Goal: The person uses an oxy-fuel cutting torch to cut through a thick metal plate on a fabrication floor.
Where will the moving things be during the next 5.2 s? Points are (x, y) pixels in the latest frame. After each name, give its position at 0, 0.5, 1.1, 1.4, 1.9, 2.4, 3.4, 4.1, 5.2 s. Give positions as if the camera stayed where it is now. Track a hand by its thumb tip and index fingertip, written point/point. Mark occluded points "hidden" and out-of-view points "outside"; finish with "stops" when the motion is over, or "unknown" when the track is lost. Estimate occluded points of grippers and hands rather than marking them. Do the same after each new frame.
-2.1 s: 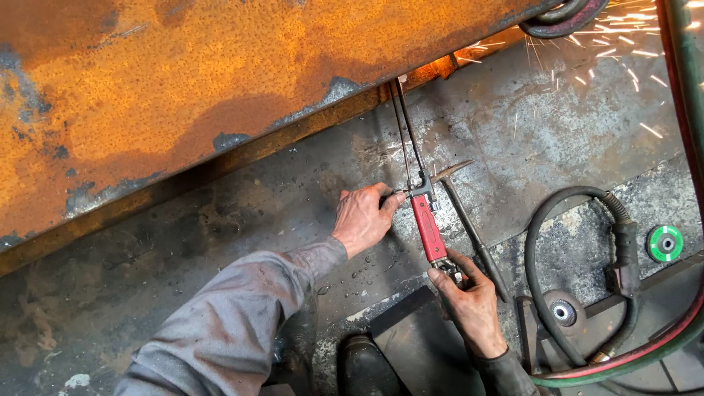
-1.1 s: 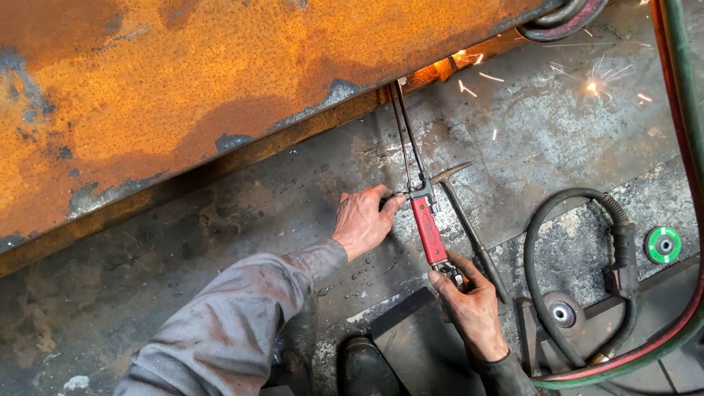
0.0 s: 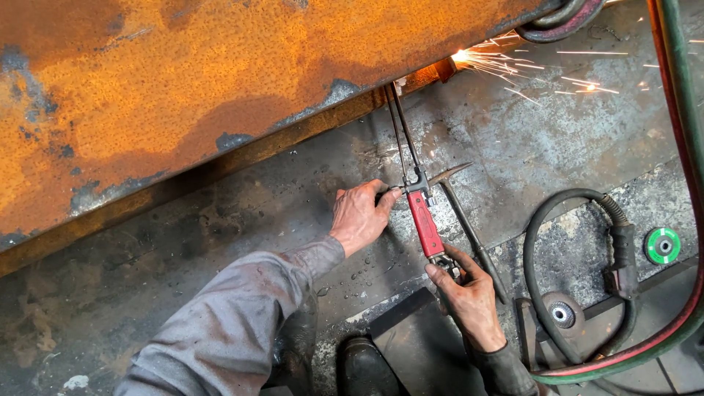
red-handled oxy-fuel cutting torch: (421, 213) (421, 210) (423, 207) (426, 204) (464, 171) (494, 158) (489, 157) stops
left hand: (398, 194)/(386, 193) (399, 192)/(386, 191) (402, 189)/(388, 189) (405, 185)/(389, 186) (455, 142)/(439, 139) (492, 117)/(476, 94) (487, 114)/(480, 86) (483, 111)/(479, 92) (482, 114)/(482, 98)
right hand: (429, 270)/(439, 247) (429, 268)/(439, 244) (433, 265)/(441, 243) (436, 262)/(444, 240) (476, 235)/(487, 211) (513, 213)/(506, 204) (500, 211)/(499, 198) (497, 210)/(497, 196) (497, 211)/(499, 191)

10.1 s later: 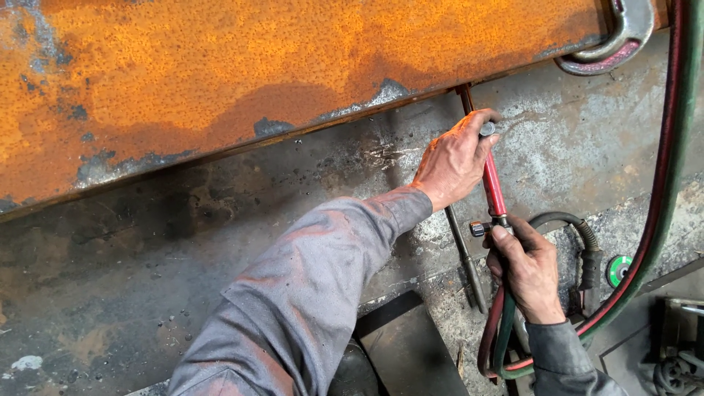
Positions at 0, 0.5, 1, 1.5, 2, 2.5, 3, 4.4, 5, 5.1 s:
red-handled oxy-fuel cutting torch: (491, 178) (491, 178) (492, 178) (493, 180) (492, 180) (493, 182) (494, 184) (494, 185) (498, 195) (498, 195)
left hand: (497, 139)/(497, 119) (498, 139)/(494, 117) (500, 137)/(494, 117) (501, 139)/(494, 116) (499, 141)/(494, 118) (501, 142)/(494, 118) (502, 144)/(495, 121) (502, 146)/(496, 122) (506, 155)/(499, 132) (506, 157)/(500, 133)
right hand: (497, 231)/(494, 215) (497, 231)/(494, 214) (498, 231)/(495, 213) (499, 232)/(495, 215) (498, 233)/(495, 217) (499, 236)/(495, 219) (500, 237)/(496, 219) (502, 239)/(497, 221) (504, 248)/(498, 231) (506, 248)/(500, 231)

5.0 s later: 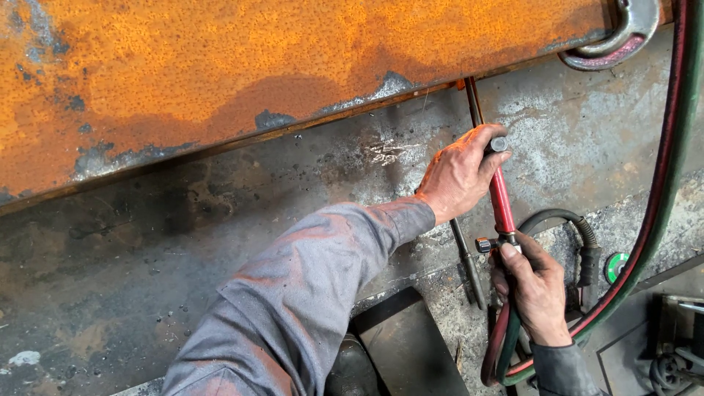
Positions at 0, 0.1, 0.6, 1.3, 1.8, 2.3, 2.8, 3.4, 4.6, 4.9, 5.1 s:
left hand: (508, 156)/(502, 133) (509, 158)/(503, 134) (506, 161)/(500, 138) (504, 163)/(497, 141) (495, 163)/(499, 139) (497, 164)/(495, 143) (500, 164)/(497, 142) (494, 165)/(494, 144) (500, 165)/(494, 144) stops

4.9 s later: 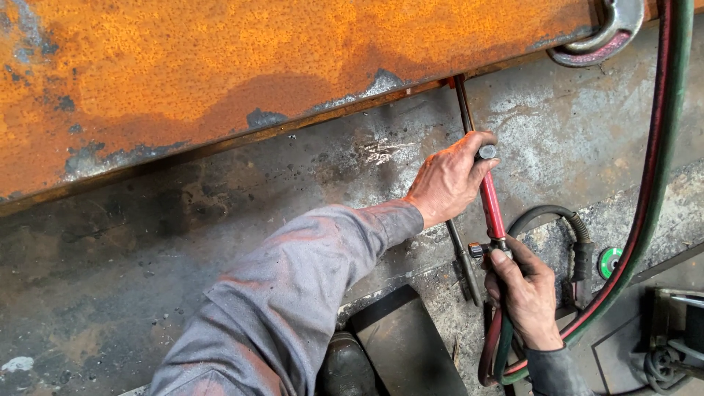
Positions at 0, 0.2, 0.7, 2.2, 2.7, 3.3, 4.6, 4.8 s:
red-handled oxy-fuel cutting torch: (489, 201) (491, 202) (491, 204) (492, 209) (491, 209) (490, 210) (449, 207) (425, 209)
left hand: (496, 163)/(490, 140) (497, 163)/(492, 142) (498, 167)/(492, 144) (498, 173)/(494, 151) (497, 173)/(495, 149) (497, 175)/(494, 151) (445, 174)/(433, 150) (427, 172)/(416, 155)
right hand: (496, 255)/(494, 237) (496, 256)/(495, 239) (498, 258)/(495, 240) (499, 263)/(495, 245) (496, 262)/(494, 244) (498, 262)/(494, 243) (452, 266)/(460, 238) (425, 268)/(438, 238)

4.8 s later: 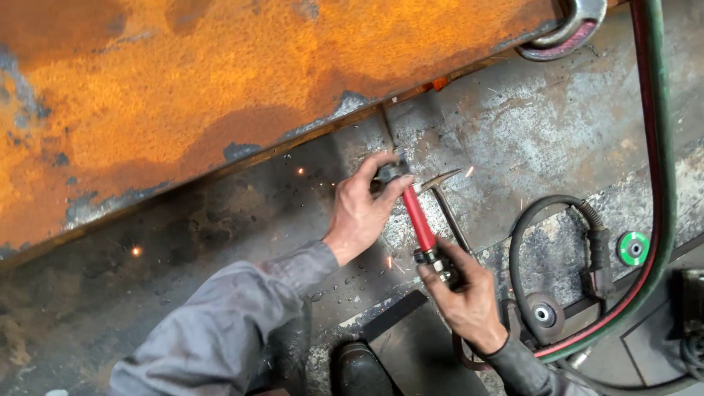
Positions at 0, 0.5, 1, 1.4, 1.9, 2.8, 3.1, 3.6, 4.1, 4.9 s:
red-handled oxy-fuel cutting torch: (416, 215) (406, 231) (405, 235) (402, 230) (398, 230) (383, 226) (380, 220) (405, 187) (427, 172) (424, 165)
metal chipping hammer: (454, 229) (466, 228) (472, 176) (428, 96) (441, 98) (466, 141) (474, 202) (499, 215) stops
left hand: (408, 180)/(399, 163) (397, 211)/(399, 196) (392, 219)/(392, 202) (385, 215)/(385, 200) (382, 216)/(383, 201) (374, 206)/(374, 192) (367, 199)/(366, 189) (389, 162)/(390, 154) (405, 147)/(405, 140) (402, 141)/(394, 141)
right hand: (424, 272)/(436, 241) (478, 271)/(491, 259) (476, 220)/(480, 223) (414, 97)/(418, 104) (438, 103)/(442, 110) (485, 189)/(499, 201) (475, 254)/(484, 249) (417, 248)/(425, 224) (440, 226)/(453, 206) (436, 218)/(448, 200)

